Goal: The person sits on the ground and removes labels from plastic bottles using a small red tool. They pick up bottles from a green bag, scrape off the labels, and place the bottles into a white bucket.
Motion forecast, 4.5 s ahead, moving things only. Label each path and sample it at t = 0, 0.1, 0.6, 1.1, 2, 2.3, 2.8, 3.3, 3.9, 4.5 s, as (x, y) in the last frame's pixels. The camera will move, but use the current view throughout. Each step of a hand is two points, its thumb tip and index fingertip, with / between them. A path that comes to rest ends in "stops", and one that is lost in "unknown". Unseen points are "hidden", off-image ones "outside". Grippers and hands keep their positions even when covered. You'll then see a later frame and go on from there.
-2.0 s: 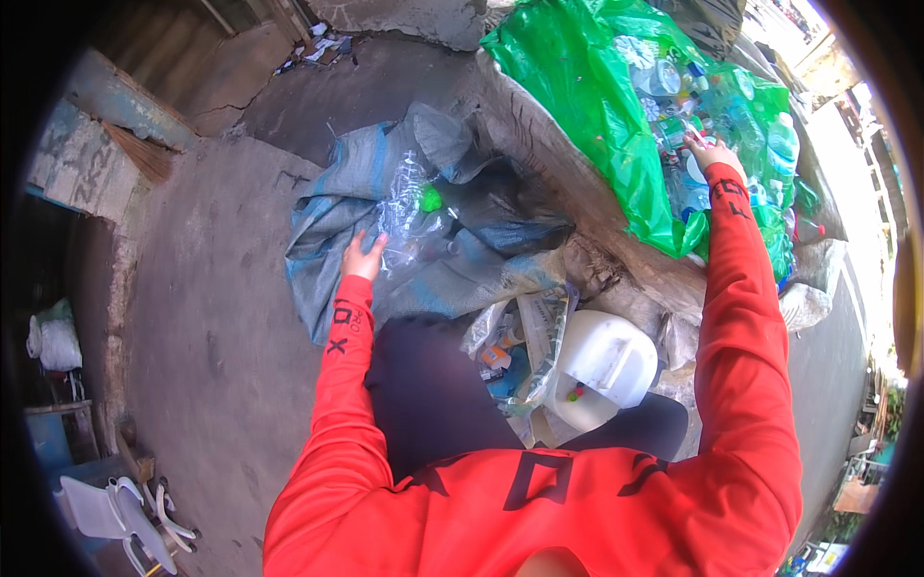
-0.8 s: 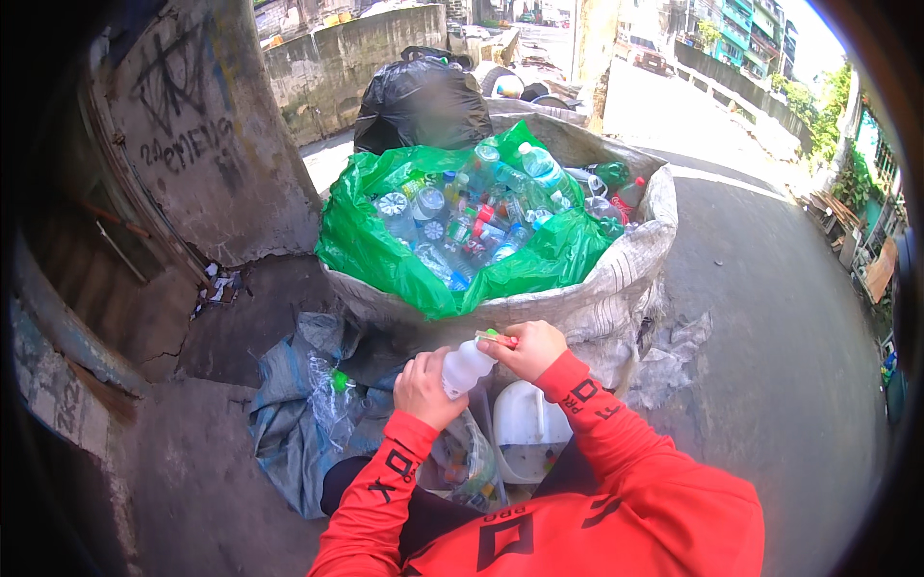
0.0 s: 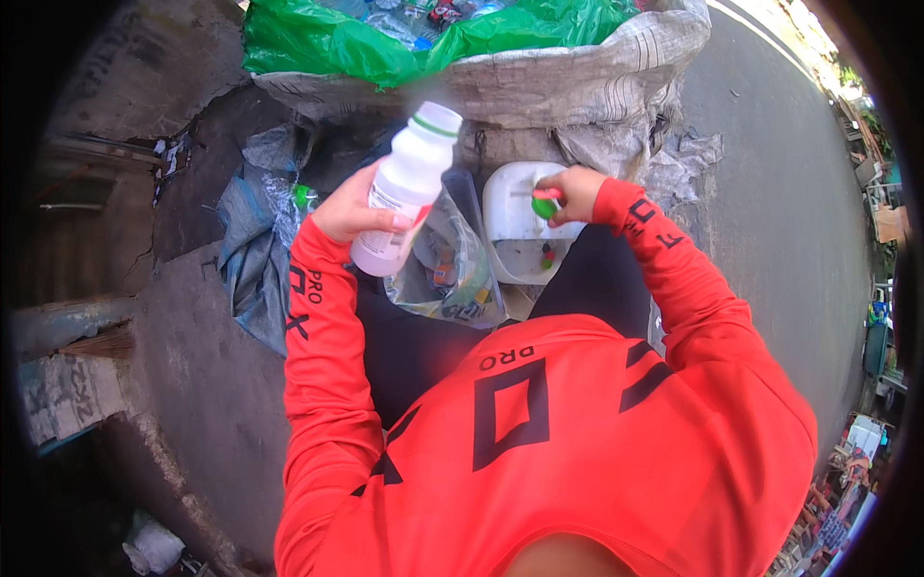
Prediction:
red utility knife: (546, 193) (539, 246) (505, 102) outside outside (411, 80) (420, 49) (452, 6) (455, 129) (369, 103)
white plastic bottle: (404, 192) (393, 182) (450, 162) (581, 27) hidden hidden hidden hidden hidden hidden
green bottle cap: (544, 206) (543, 256) hidden hidden hidden hidden hidden hidden hidden hidden
small clear plastic bottle: hidden hidden hidden hidden hidden hidden (374, 53) (404, 21) (331, 112) (336, 113)
red bottle label: hidden hidden hidden hidden hidden hidden (364, 53) (391, 20) (317, 104) (335, 110)
white bottle cap: hidden hidden hidden hidden hidden hidden hidden (349, 21) (254, 71) (280, 59)
green plastic bag of bottles: (419, 32) (419, 32) (419, 32) (419, 32) (419, 32) (419, 32) (409, 13) (409, 11) outside outside
left hand: (405, 222)/(424, 174) (394, 211)/(410, 161) (453, 208)/(442, 150) (433, 187)/(412, 142) (431, 174)/(414, 139) (384, 129)/(357, 95) (360, 132)/(359, 125) (359, 147)/(352, 146) (306, 113)/(329, 78) (298, 122)/(325, 90)
right hand: (556, 223)/(538, 192) (553, 268)/(542, 246) (486, 142)/(464, 114) outside outside (427, 89)/(425, 74) (412, 63)/(420, 59) (438, 36)/(462, 22) (450, 84)/(422, 128) (380, 123)/(393, 114)

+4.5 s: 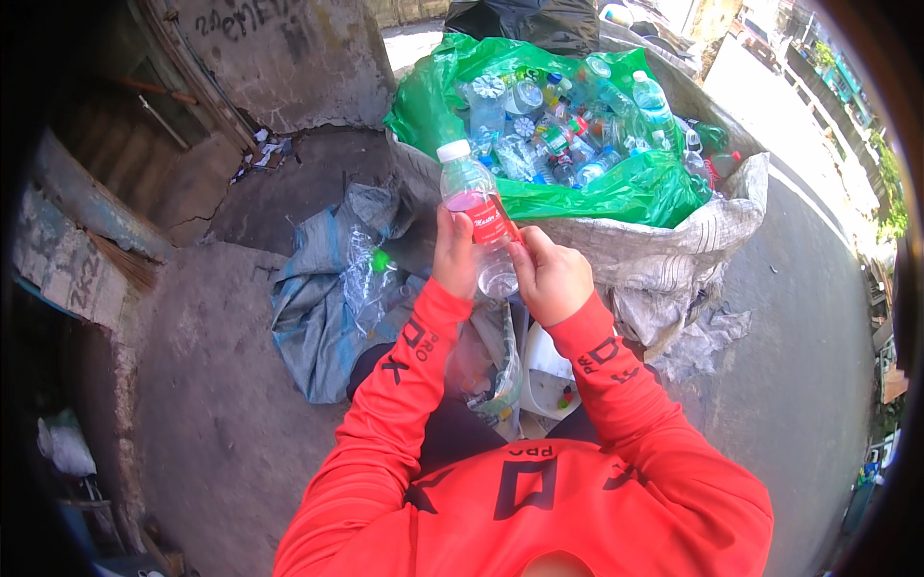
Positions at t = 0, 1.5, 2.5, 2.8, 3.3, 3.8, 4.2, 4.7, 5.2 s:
red utility knife: (510, 228) (594, 191) (519, 305) (543, 217) (553, 248) (619, 252) (562, 384) (530, 267) (533, 255)
small clear plastic bottle: (478, 221) (505, 235) (440, 225) (509, 250) (513, 302) (496, 286) (466, 249) (490, 246) (492, 232)
red bottle label: (478, 218) (523, 214) hidden hidden hidden hidden hidden hidden hidden
white bottle cap: (453, 150) (486, 159) (411, 155) (459, 178) (538, 222) (605, 266) hidden hidden hidden
left hand: (451, 214)/(472, 194) (503, 255)/(519, 228) (435, 220)/(445, 200) (518, 271)/(503, 224) (516, 329)/(538, 296) (478, 280)/(525, 256) (473, 225)/(470, 227) (502, 225)/(491, 229) (490, 234)/(487, 237)
right hand: (513, 248)/(523, 245) (568, 196)/(563, 201) (510, 318)/(516, 314) (524, 226)/(554, 235) (537, 265)/(557, 260) (607, 282)/(606, 251) (565, 403)/(575, 390) (506, 287)/(507, 278) (508, 267)/(509, 263)

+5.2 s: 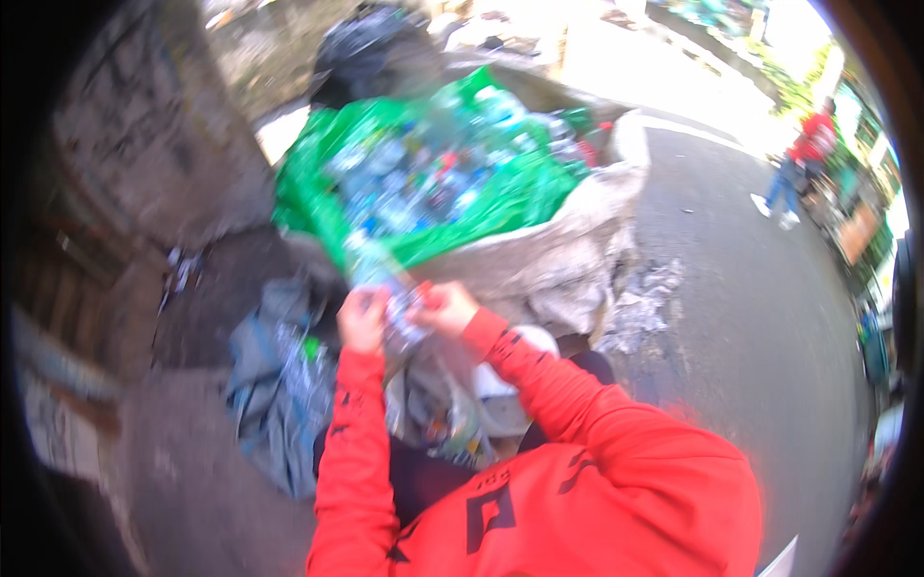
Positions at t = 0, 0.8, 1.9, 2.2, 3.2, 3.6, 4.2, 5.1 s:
red utility knife: (427, 297) (454, 271) (426, 309) (397, 344) (411, 318) (458, 373) (432, 323) (406, 178)
small clear plastic bottle: (385, 290) (434, 312) (276, 400) (276, 400) hidden hidden hidden hidden
gray woven sack with blue stripes: (282, 387) (282, 387) (304, 371) (302, 377) (291, 377) (318, 373) (292, 332) (307, 357)
left hand: (385, 293)/(383, 296) (423, 283)/(426, 285) (260, 425)/(244, 443) (259, 441)/(254, 450) (202, 433)/(182, 433) (275, 374)/(293, 381) (178, 271)/(185, 281) (167, 323)/(166, 300)
right hand: (410, 316)/(409, 313) (434, 290)/(440, 291) (420, 328)/(424, 314) (404, 339)/(400, 337) (410, 316)/(410, 313) (451, 377)/(450, 371) (424, 331)/(424, 322) (401, 197)/(407, 191)

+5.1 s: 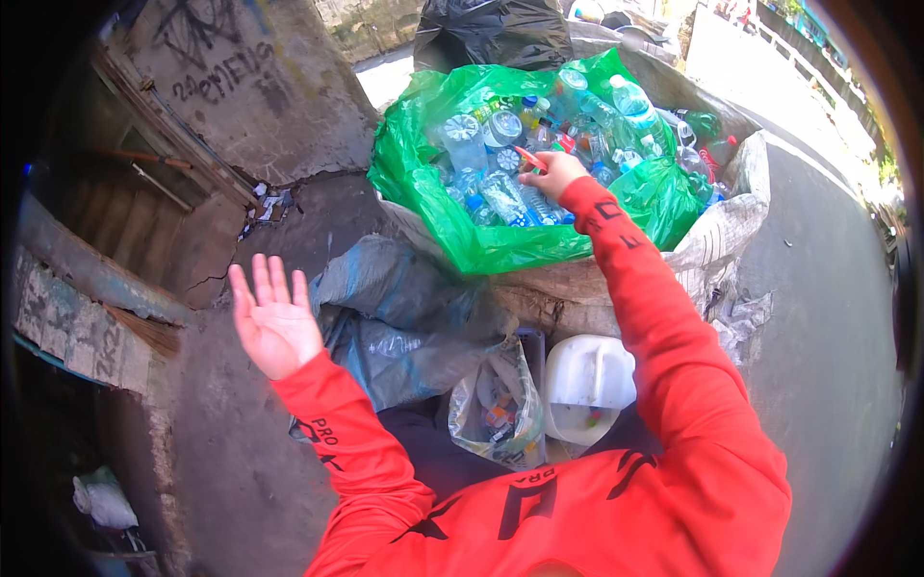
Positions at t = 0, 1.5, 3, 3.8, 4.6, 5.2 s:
red utility knife: (530, 159) (606, 191) (604, 246) (508, 299) (497, 298) (488, 332)
tall clear plastic bottle: hidden hidden (541, 279) (460, 262) (453, 280) (430, 274)
blue bottle label: hidden hidden (547, 259) (455, 247) (453, 280) (425, 270)
blue bottle cap: hidden hidden (570, 166) (402, 177) (426, 189) (380, 188)
left hand: (238, 295)/(241, 262) (342, 264)/(325, 237) (438, 282)/(426, 229) (413, 256)/(454, 233) (436, 291)/(452, 234) (385, 281)/(429, 235)
right hand: (522, 179)/(528, 172) (606, 205)/(615, 193) (566, 269)/(559, 224) (528, 306)/(498, 314) (512, 307)/(493, 329) (500, 334)/(489, 360)

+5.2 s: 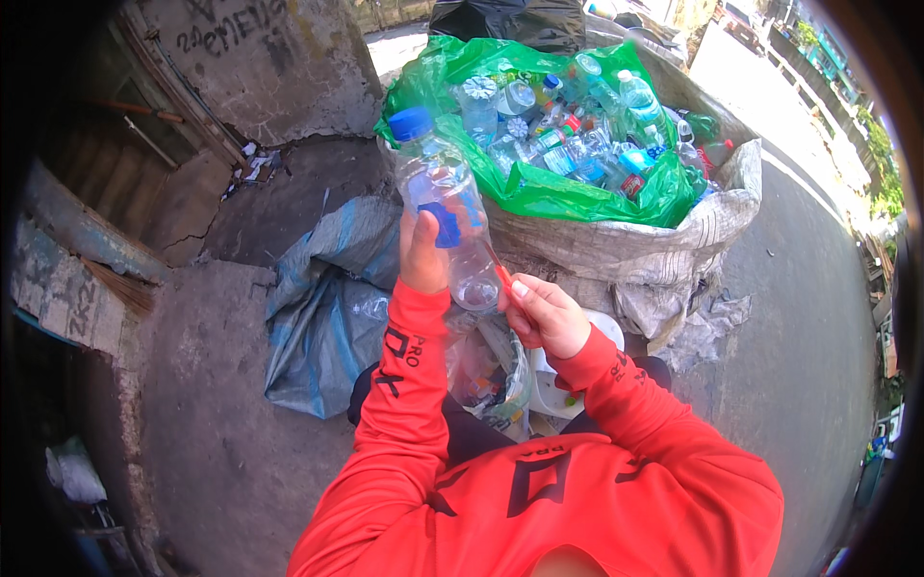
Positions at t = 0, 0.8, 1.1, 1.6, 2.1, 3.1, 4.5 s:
red utility knife: (504, 278) (582, 228) (586, 236) (592, 244) (629, 234) (680, 225) (490, 384)
tall clear plastic bottle: (449, 215) (518, 234) (526, 235) (530, 236) (535, 250) (507, 238) (373, 210)
blue bottle label: (445, 211) (515, 225) (526, 227) (532, 215) (567, 227) (592, 214) hidden
blue bottle cap: (410, 124) (518, 143) (533, 149) (530, 143) (542, 141) (511, 123) (328, 106)
left hand: (406, 214)/(449, 179) (505, 225)/(517, 198) (525, 231)/(520, 201) (529, 230)/(503, 191) (544, 250)/(535, 203) (457, 233)/(524, 201) (319, 194)/(361, 166)
right hand: (517, 281)/(503, 309) (540, 250)/(550, 208) (561, 247)/(567, 227) (573, 240)/(579, 241) (601, 223)/(602, 228) (658, 214)/(656, 215) (505, 395)/(508, 386)

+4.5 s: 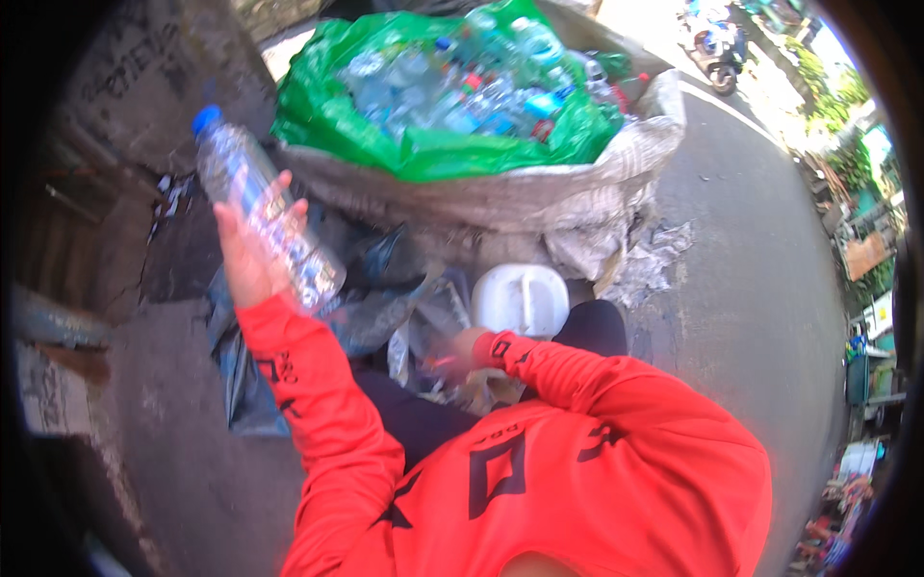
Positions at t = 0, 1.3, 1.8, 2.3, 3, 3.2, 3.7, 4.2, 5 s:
red utility knife: (440, 361) (566, 225) (582, 205) (559, 222) (543, 259) (509, 339) (513, 195) (566, 187) (508, 191)
tall clear plastic bottle: (270, 213) (492, 300) (494, 292) (481, 291) (434, 236) (408, 224) (461, 240) (508, 229) (467, 173)
blue bottle cap: (208, 120) hidden (559, 230) (547, 232) (535, 280) (521, 352) hidden hidden hidden
left hand: (213, 211)/(253, 172) (498, 318)/(524, 271) (502, 313)/(519, 266) (489, 312)/(504, 266) (412, 224)/(449, 198) (362, 198)/(417, 178) (462, 218)/(463, 198) (505, 231)/(492, 223) (463, 227)/(461, 218)
right hand: (457, 369)/(459, 359) (560, 248)/(575, 229) (565, 245)/(566, 212) (552, 249)/(543, 222) (539, 294)/(533, 273) (524, 361)/(524, 345) (480, 232)/(476, 216) (519, 216)/(517, 214) (475, 221)/(469, 217)

